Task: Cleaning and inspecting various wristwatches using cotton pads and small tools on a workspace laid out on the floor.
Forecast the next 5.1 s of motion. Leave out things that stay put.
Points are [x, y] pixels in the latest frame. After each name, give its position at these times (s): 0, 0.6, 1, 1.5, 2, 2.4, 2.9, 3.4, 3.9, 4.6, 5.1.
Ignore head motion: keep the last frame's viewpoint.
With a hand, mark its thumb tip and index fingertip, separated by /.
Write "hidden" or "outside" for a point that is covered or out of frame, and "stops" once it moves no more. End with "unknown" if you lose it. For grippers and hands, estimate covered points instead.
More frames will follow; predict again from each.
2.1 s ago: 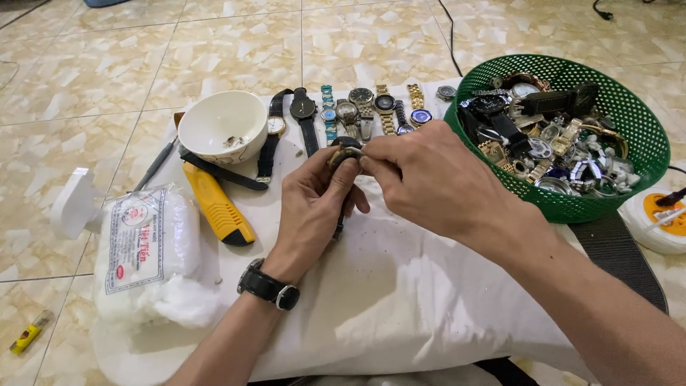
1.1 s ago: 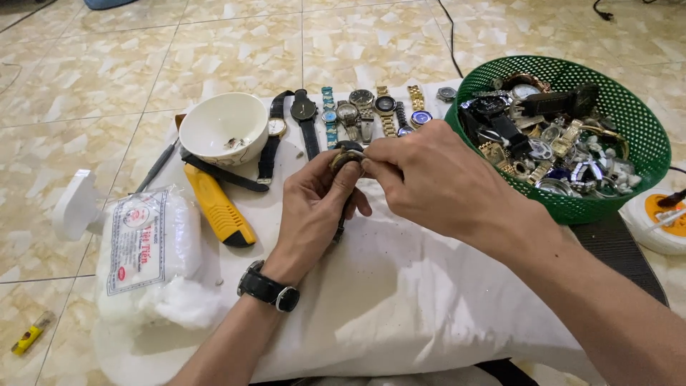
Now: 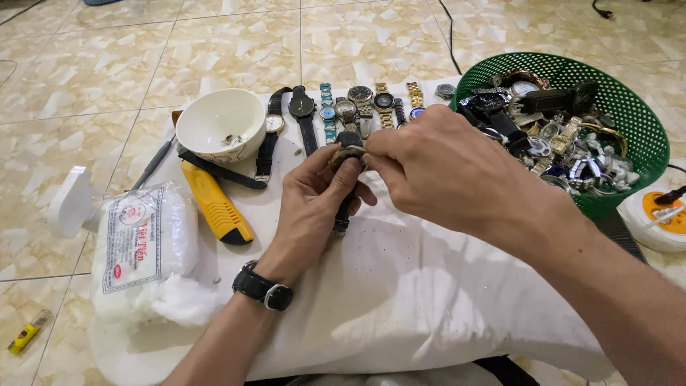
gold-cased watch with black strap: [346, 157] [344, 154] [340, 156] [341, 156] [346, 167] [348, 169] [348, 167] [349, 167] [349, 167] [349, 171] [330, 157]
curved metal tweezers: [367, 153] [387, 150] [378, 156] [375, 151] [373, 156] [376, 162] [377, 162] [380, 160] [378, 160] [378, 169] [381, 150]
left hand: [356, 166]/[364, 157] [358, 165]/[364, 149] [356, 166]/[359, 150] [360, 168]/[359, 149] [364, 174]/[360, 159] [365, 179]/[362, 162] [365, 176]/[355, 151] [366, 176]/[358, 152] [364, 177]/[354, 151] [363, 181]/[353, 150] [339, 157]/[347, 151]
right hand: [382, 156]/[396, 182] [393, 156]/[388, 164] [387, 162]/[389, 175] [385, 159]/[390, 173] [403, 164]/[402, 165] [395, 173]/[393, 175] [391, 171]/[390, 171] [398, 168]/[395, 172] [394, 169]/[396, 175] [389, 177]/[386, 184] [381, 161]/[365, 175]

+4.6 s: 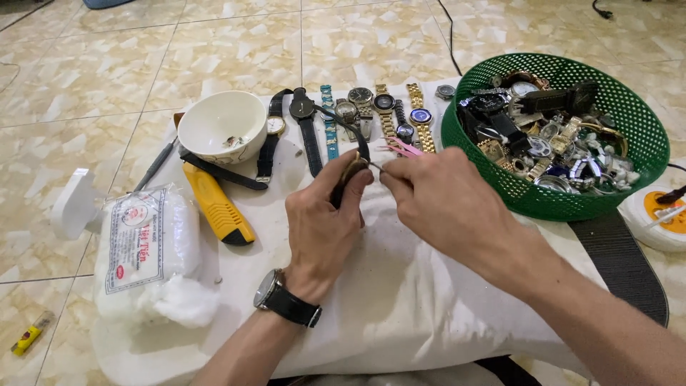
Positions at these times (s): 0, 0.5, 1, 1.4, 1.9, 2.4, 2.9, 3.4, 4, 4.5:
gold-cased watch with black strap: [352, 170] [333, 156] [340, 158] [360, 145] [357, 134] [348, 138] [352, 131] [365, 145] [350, 145] [355, 150]
curved metal tweezers: [381, 168] [385, 149] [378, 157] [400, 131] [403, 132] [386, 135] [381, 142] [385, 132] [397, 173] [400, 178]
left hand: [366, 180]/[356, 149] [342, 156]/[350, 151] [319, 144]/[351, 162] [335, 144]/[334, 140] [368, 160]/[354, 141] [334, 145]/[353, 159] [344, 146]/[362, 147] [386, 181]/[378, 172] [381, 182]/[350, 119] [378, 180]/[356, 129]
right hand: [392, 177]/[388, 184] [384, 161]/[368, 174] [352, 173]/[354, 165] [374, 141]/[377, 140] [371, 127]/[375, 133] [350, 132]/[357, 138] [386, 162]/[377, 159] [384, 141]/[377, 147] [373, 133]/[376, 159] [380, 129]/[381, 158]

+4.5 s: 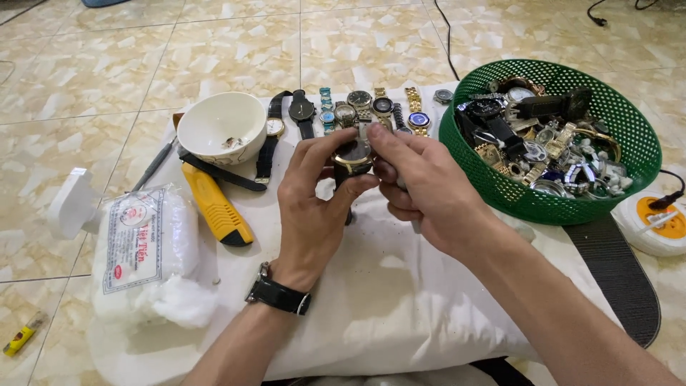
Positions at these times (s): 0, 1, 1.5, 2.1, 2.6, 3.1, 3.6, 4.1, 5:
gold-cased watch with black strap: [353, 152] [346, 159] [346, 151] [343, 162] [330, 162] stops
curved metal tweezers: [398, 180] [393, 167] [408, 162] [398, 168] [385, 175] [384, 179] [380, 179] [382, 177] [382, 172]
left hand: [376, 181]/[354, 131] [331, 147]/[359, 158] [310, 113]/[360, 159] [366, 161]/[374, 162] [356, 152]/[348, 166] [358, 151]/[349, 170] [354, 150]/[352, 158] [351, 156]/[355, 145] [351, 157]/[344, 168]
right hand: [378, 131]/[379, 160] [366, 168]/[357, 157] [377, 154]/[362, 140] [376, 164]/[362, 147] [361, 169]/[350, 145] [356, 167]/[346, 150] [354, 167]/[343, 141] [360, 170]/[348, 146] [357, 161]/[348, 143]

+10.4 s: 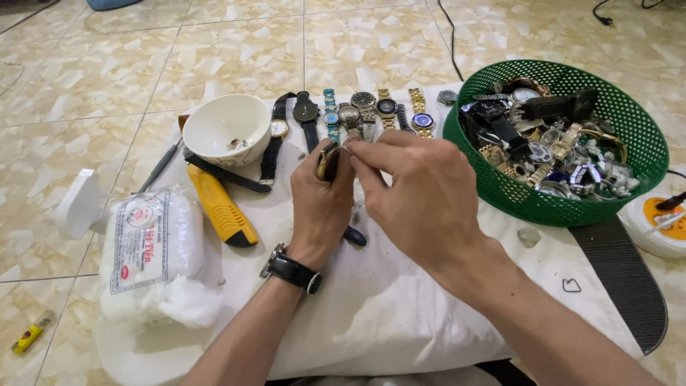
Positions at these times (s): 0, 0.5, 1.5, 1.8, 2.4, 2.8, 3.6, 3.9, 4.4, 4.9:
gold-cased watch with black strap: [328, 163] [329, 161] [322, 169] [311, 172] stops
curved metal tweezers: [384, 177] [382, 177] [371, 178] [357, 217] [313, 187] [360, 205] [364, 209] [322, 188] stops
left hand: [353, 156]/[348, 167] [353, 157]/[351, 165] [356, 149]/[346, 179] [347, 159]/[342, 167] [344, 161]/[346, 167] [347, 161]/[351, 159] [351, 171]/[349, 171] [346, 156]/[340, 187] [347, 159]/[336, 183] [345, 151]/[335, 184]
right hand: [359, 157]/[349, 143] [354, 158]/[345, 145] [345, 180]/[335, 160] [335, 194]/[316, 174] [333, 200]/[318, 174] [335, 187]/[325, 171] [333, 204]/[319, 184] [338, 200]/[322, 183] [339, 202]/[322, 179] [344, 208]/[327, 178]

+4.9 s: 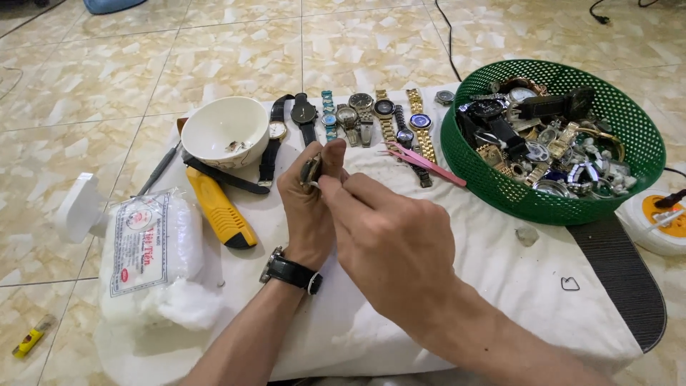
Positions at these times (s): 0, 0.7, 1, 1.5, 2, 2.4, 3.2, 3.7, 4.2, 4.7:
gold-cased watch with black strap: [310, 173] [307, 174] [309, 171] [313, 172] [313, 170] [314, 164] [334, 154] [345, 161] stops
curved metal tweezers: [316, 184] [357, 204] [319, 181] [361, 205] [359, 196] [327, 169] [395, 161] stops
left hand: [342, 151]/[332, 184] [339, 161]/[322, 182] [343, 158]/[326, 183] [341, 155]/[322, 184] [342, 158]/[328, 182] [340, 154]/[339, 170] [350, 152]/[344, 157] [362, 157]/[354, 174] stops
right hand: [341, 208]/[323, 178] [328, 206]/[317, 182] [346, 201]/[322, 175] [340, 198]/[324, 177] [339, 193]/[321, 175] [351, 186]/[326, 162] [375, 165]/[365, 157] [381, 156]/[369, 141] stops

